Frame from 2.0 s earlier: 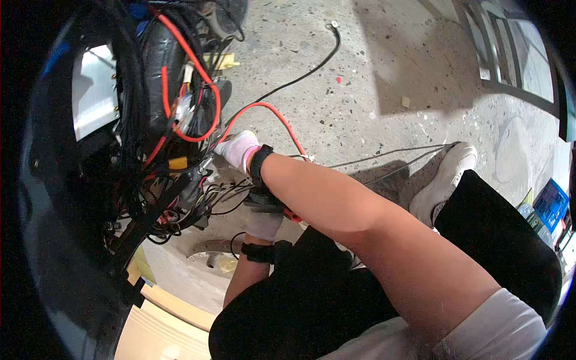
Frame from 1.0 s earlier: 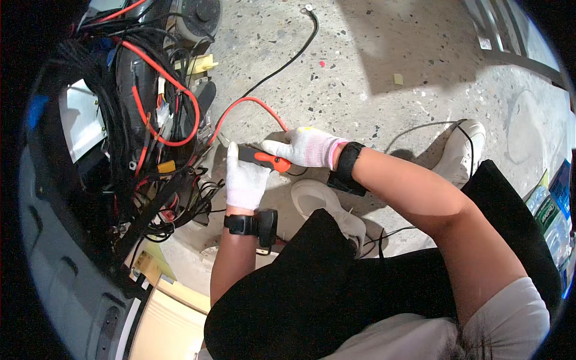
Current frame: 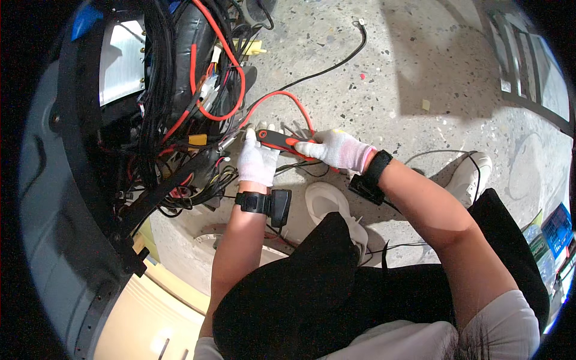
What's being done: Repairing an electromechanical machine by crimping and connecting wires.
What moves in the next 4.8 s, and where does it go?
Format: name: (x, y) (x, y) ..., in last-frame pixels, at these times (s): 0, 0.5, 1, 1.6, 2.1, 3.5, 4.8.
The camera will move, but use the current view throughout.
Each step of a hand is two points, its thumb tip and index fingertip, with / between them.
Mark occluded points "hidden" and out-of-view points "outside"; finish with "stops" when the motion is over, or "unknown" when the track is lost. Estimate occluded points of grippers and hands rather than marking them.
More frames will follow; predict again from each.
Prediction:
left hand: (246, 129)/(260, 124) (246, 127)/(256, 124) (244, 127)/(254, 125) (274, 126)/(283, 128) (276, 127)/(279, 132) (278, 125)/(284, 128) (258, 130)/(279, 125)
right hand: (296, 149)/(311, 155) (294, 141)/(307, 151) (292, 134)/(310, 162) (287, 148)/(308, 148) (279, 153)/(299, 163) (292, 168)/(302, 156) (290, 144)/(298, 164)

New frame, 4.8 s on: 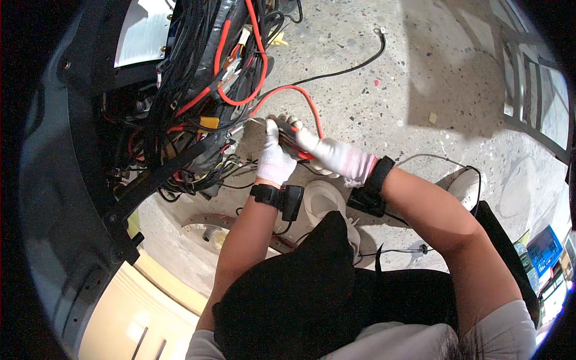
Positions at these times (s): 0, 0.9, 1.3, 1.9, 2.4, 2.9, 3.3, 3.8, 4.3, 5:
left hand: (265, 122)/(286, 120) (269, 120)/(278, 119) (267, 120)/(276, 125) (252, 121)/(279, 118) (254, 121)/(278, 118) (254, 119)/(278, 115) (270, 114)/(289, 119) stops
right hand: (300, 139)/(303, 160) (299, 152)/(308, 149) (303, 169)/(305, 143) (299, 151)/(308, 144) (298, 149)/(313, 151) (309, 126)/(311, 160) (300, 156)/(324, 130) (305, 155)/(321, 130) (304, 155)/(315, 144) (307, 156)/(321, 137)

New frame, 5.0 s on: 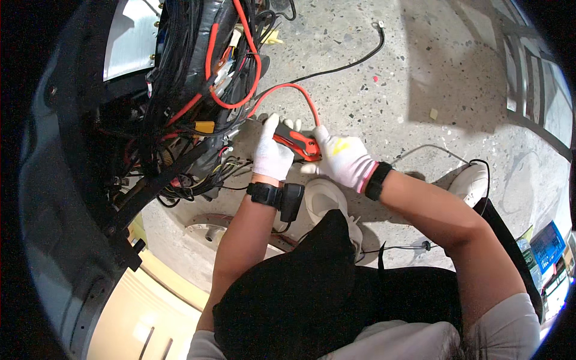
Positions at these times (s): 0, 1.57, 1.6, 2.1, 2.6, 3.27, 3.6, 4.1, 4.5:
red and black folding hex key set: (293, 140) (291, 141) (291, 140) (289, 141) (292, 134) (298, 144) (325, 168) (305, 152) (293, 139)
left hand: (270, 116)/(277, 120) (253, 119)/(273, 117) (251, 119)/(273, 118) (248, 126)/(268, 125) (259, 120)/(283, 120) (282, 128)/(288, 126) (320, 152)/(322, 146) (276, 131)/(294, 132) (258, 126)/(276, 121)
right hand: (306, 155)/(320, 135) (317, 128)/(322, 144) (317, 126)/(321, 143) (317, 128)/(312, 136) (299, 152)/(316, 133) (305, 127)/(317, 129) (287, 120)/(294, 120) (319, 104)/(313, 113) (307, 136)/(309, 140)

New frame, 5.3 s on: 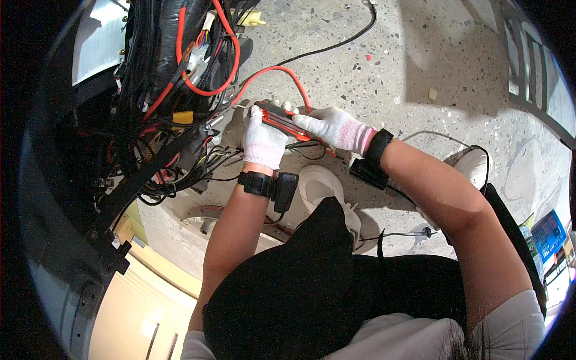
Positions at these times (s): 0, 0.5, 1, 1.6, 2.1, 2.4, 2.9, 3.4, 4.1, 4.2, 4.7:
left hand: (249, 107)/(271, 102) (249, 104)/(268, 97) (245, 105)/(267, 101) (272, 97)/(278, 105) (270, 99)/(276, 106) (271, 99)/(277, 105) (272, 100)/(276, 103) (272, 101)/(277, 105) (269, 98)/(274, 101) (267, 99)/(277, 101) (256, 106)/(270, 100)
right hand: (293, 120)/(302, 124) (293, 107)/(305, 127) (284, 109)/(301, 143) (276, 127)/(297, 143) (284, 145)/(308, 133) (279, 134)/(294, 137) (290, 146)/(295, 132) (289, 140)/(297, 122) (298, 130)/(302, 121) (302, 127)/(305, 123) (289, 115)/(308, 130)

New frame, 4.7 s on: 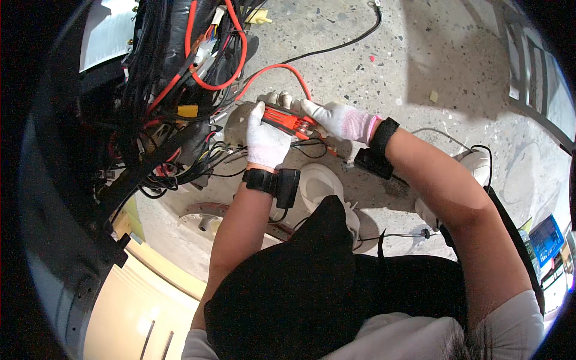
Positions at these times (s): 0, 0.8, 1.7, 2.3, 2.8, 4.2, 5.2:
left hand: (259, 103)/(274, 97) (269, 106)/(275, 105) (246, 104)/(271, 97) (271, 103)/(281, 102) (274, 108)/(283, 111) (248, 101)/(261, 98) (245, 101)/(261, 98)
right hand: (292, 113)/(311, 128) (286, 140)/(303, 146) (288, 125)/(300, 134) (295, 129)/(305, 126) (287, 145)/(304, 128) (287, 139)/(309, 131) (288, 138)/(300, 121)

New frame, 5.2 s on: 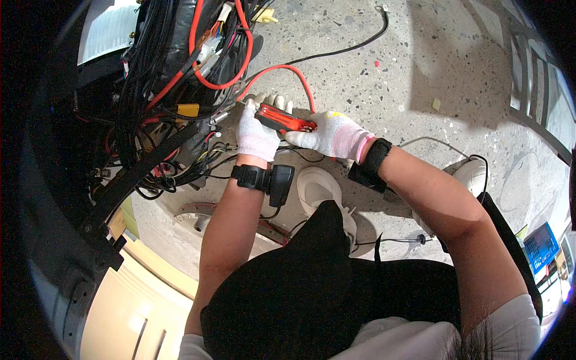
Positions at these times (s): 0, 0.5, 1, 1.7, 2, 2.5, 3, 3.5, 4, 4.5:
red and black folding hex key set: (284, 120) (284, 119) (286, 120) (287, 126) (285, 114) (288, 119) (283, 118) (299, 155) (301, 165) (293, 177)
left hand: (246, 100)/(262, 98) (244, 100)/(264, 95) (247, 98)/(260, 98) (272, 104)/(279, 103) (265, 99)/(279, 102) (277, 103)/(282, 98) (267, 100)/(281, 98) (297, 132)/(298, 132) (300, 146)/(304, 143) (286, 159)/(292, 160)
right hand: (289, 140)/(301, 124) (286, 121)/(295, 132) (296, 114)/(299, 143) (292, 143)/(300, 132) (298, 134)/(310, 120) (304, 131)/(312, 142) (303, 127)/(310, 112) (311, 104)/(313, 106) (265, 92)/(266, 78) (250, 105)/(257, 95)

